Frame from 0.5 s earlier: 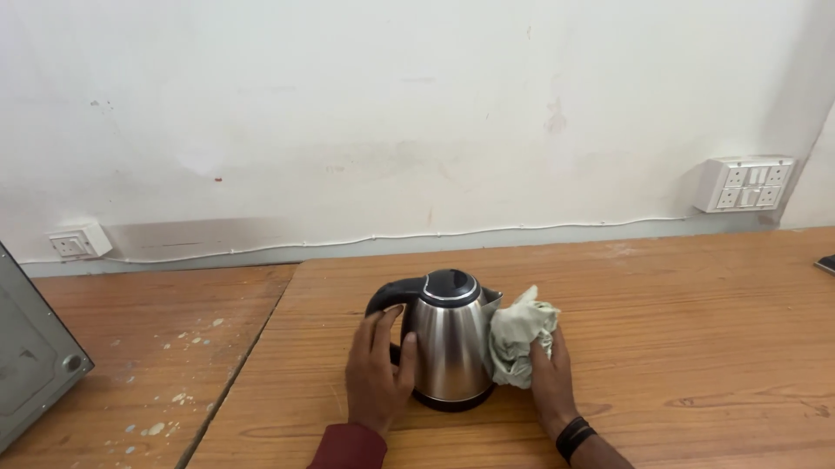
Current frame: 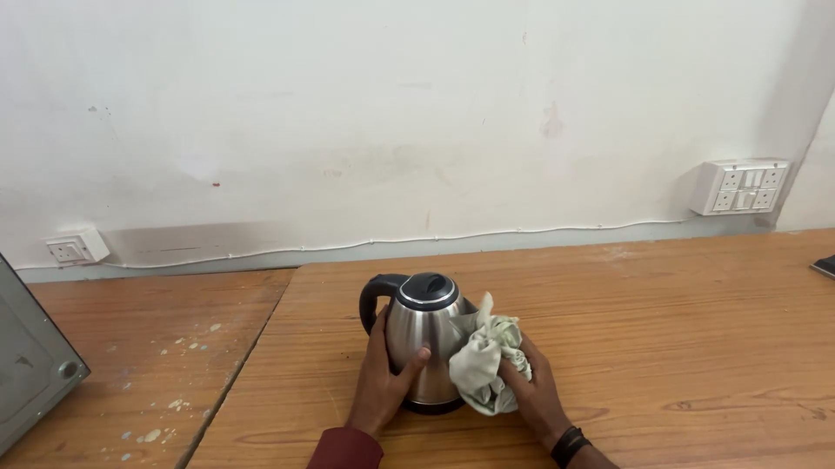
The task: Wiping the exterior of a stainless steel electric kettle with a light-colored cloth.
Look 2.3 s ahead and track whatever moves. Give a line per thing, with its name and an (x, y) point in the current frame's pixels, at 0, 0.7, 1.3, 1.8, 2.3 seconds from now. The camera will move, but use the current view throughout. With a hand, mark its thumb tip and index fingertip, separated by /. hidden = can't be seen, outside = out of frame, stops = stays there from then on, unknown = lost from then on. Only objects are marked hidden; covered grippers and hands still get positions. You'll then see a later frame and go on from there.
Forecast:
light green cloth: (488, 362) (504, 353) (492, 365) stops
left hand: (427, 346)/(385, 307) (441, 358)/(399, 315) (443, 356)/(397, 315) (394, 327)/(347, 304) (398, 333)/(369, 302)
right hand: (498, 358)/(494, 331) (516, 348)/(514, 312) (497, 350)/(500, 321) (491, 358)/(490, 329) (496, 353)/(500, 328)

